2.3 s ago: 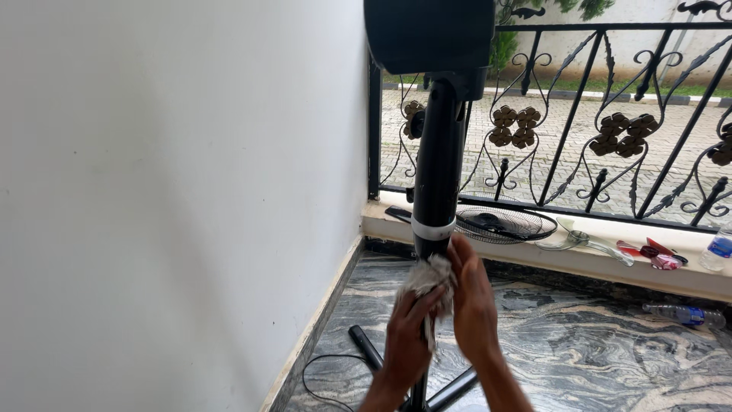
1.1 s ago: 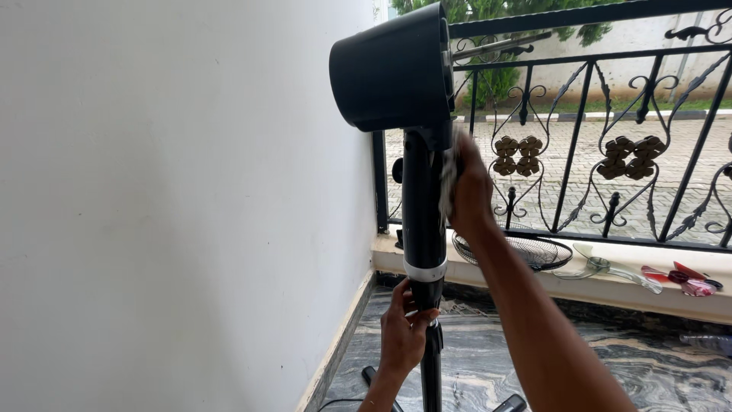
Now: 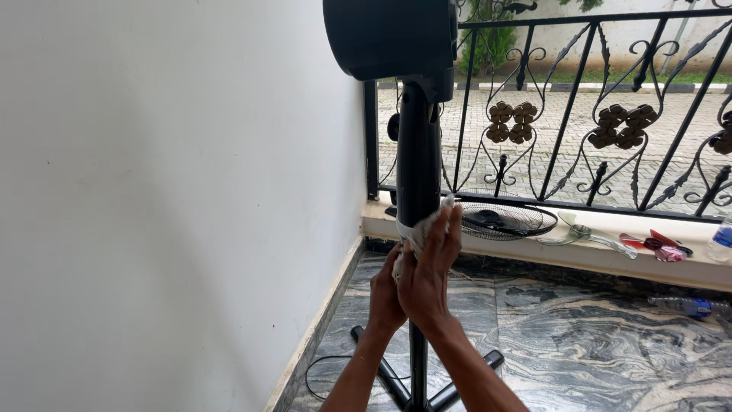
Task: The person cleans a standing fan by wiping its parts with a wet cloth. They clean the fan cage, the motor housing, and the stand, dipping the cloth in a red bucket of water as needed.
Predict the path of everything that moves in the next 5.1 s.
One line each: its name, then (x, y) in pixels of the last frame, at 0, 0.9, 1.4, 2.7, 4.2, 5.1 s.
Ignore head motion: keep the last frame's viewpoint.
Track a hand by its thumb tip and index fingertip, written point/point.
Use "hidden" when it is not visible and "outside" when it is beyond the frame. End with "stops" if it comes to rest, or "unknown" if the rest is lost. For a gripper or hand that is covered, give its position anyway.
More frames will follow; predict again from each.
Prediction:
white cleaning cloth: (426, 229) (395, 316) hidden (429, 290) (432, 266) (427, 277)
left hand: (419, 276)/(402, 242) (359, 311)/(369, 290) (422, 160)/(434, 164) (437, 330)/(456, 302) (415, 294)/(405, 277) (422, 302)/(405, 282)
right hand: (410, 244)/(444, 212) (417, 323)/(410, 299) (454, 227)/(463, 206) (481, 234)/(471, 206) (444, 248)/(424, 233) (421, 287)/(416, 263)

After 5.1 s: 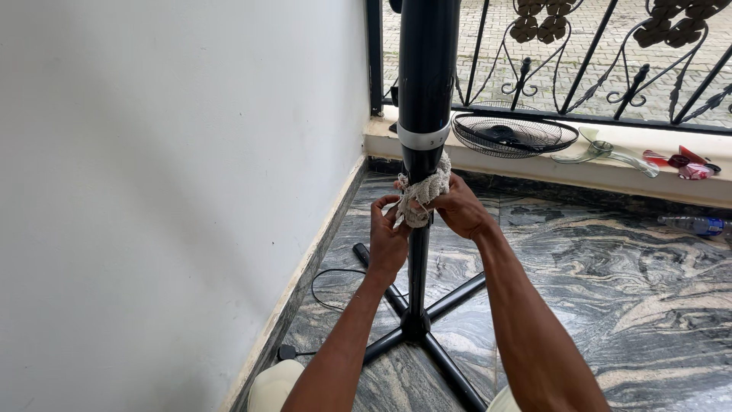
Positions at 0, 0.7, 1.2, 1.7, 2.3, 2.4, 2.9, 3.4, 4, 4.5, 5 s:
white cleaning cloth: (422, 192) (452, 157) (434, 218) (432, 239) (403, 304) (392, 281) (417, 225) (425, 273) (488, 231) (438, 238) hidden
left hand: (416, 218)/(399, 199) (414, 219)/(398, 201) (415, 236)/(413, 209) (412, 276)/(411, 249) (377, 281)/(397, 277) (356, 259)/(386, 254) (426, 233)/(410, 212) (414, 265)/(424, 263) (412, 256)/(403, 237) (420, 251)/(415, 229) (419, 251)/(415, 236)
right hand: (415, 203)/(411, 179) (423, 173)/(477, 138) (421, 229)/(425, 210) (422, 250)/(439, 238) (434, 298)/(429, 281) (455, 275)/(453, 261) (439, 243)/(444, 219) (428, 290)/(442, 274) (492, 242)/(509, 223) (422, 251)/(454, 225) (439, 236)/(426, 203)

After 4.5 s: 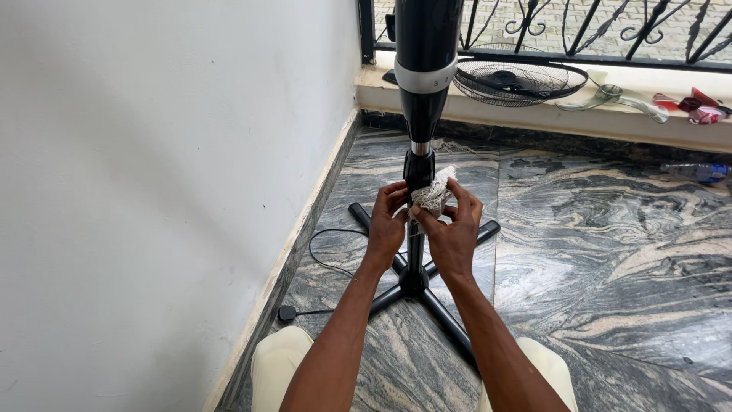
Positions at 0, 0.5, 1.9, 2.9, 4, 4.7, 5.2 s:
white cleaning cloth: (431, 196) hidden (400, 205) (405, 200) (409, 238) (432, 243) (446, 241)
left hand: (412, 210)/(407, 187) (412, 210)/(407, 195) (421, 225)/(381, 197) (388, 176)/(415, 176) (394, 236)/(385, 226) (430, 268)/(435, 246) (423, 261)/(438, 251)
right hand: (415, 210)/(448, 181) (432, 193)/(418, 158) (407, 213)/(440, 177) (455, 234)/(453, 203) (451, 240)/(451, 229) (467, 229)/(428, 232) (442, 239)/(444, 223)

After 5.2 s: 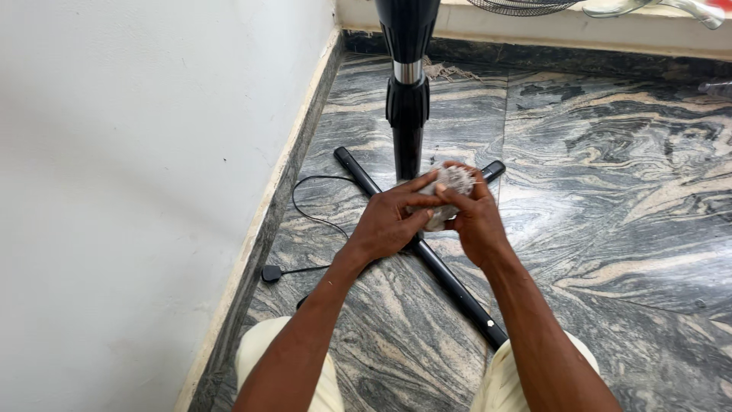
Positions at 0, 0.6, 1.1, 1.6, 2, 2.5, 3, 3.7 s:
white cleaning cloth: (448, 192) (424, 150) (408, 230) (411, 154) (409, 222) (427, 141) (413, 222) (399, 234)
left hand: (422, 217)/(439, 205) (391, 188)/(394, 155) (385, 194)/(386, 147) (356, 154)/(388, 148) (372, 162)/(389, 144) (390, 174)/(389, 148) (394, 192)/(379, 145) (393, 185)/(386, 147)
right hand: (443, 191)/(446, 171) (413, 154)/(434, 121) (401, 231)/(400, 232) (404, 158)/(427, 143) (406, 222)/(412, 218) (434, 143)/(436, 120) (415, 224)/(419, 212) (410, 219)/(418, 217)

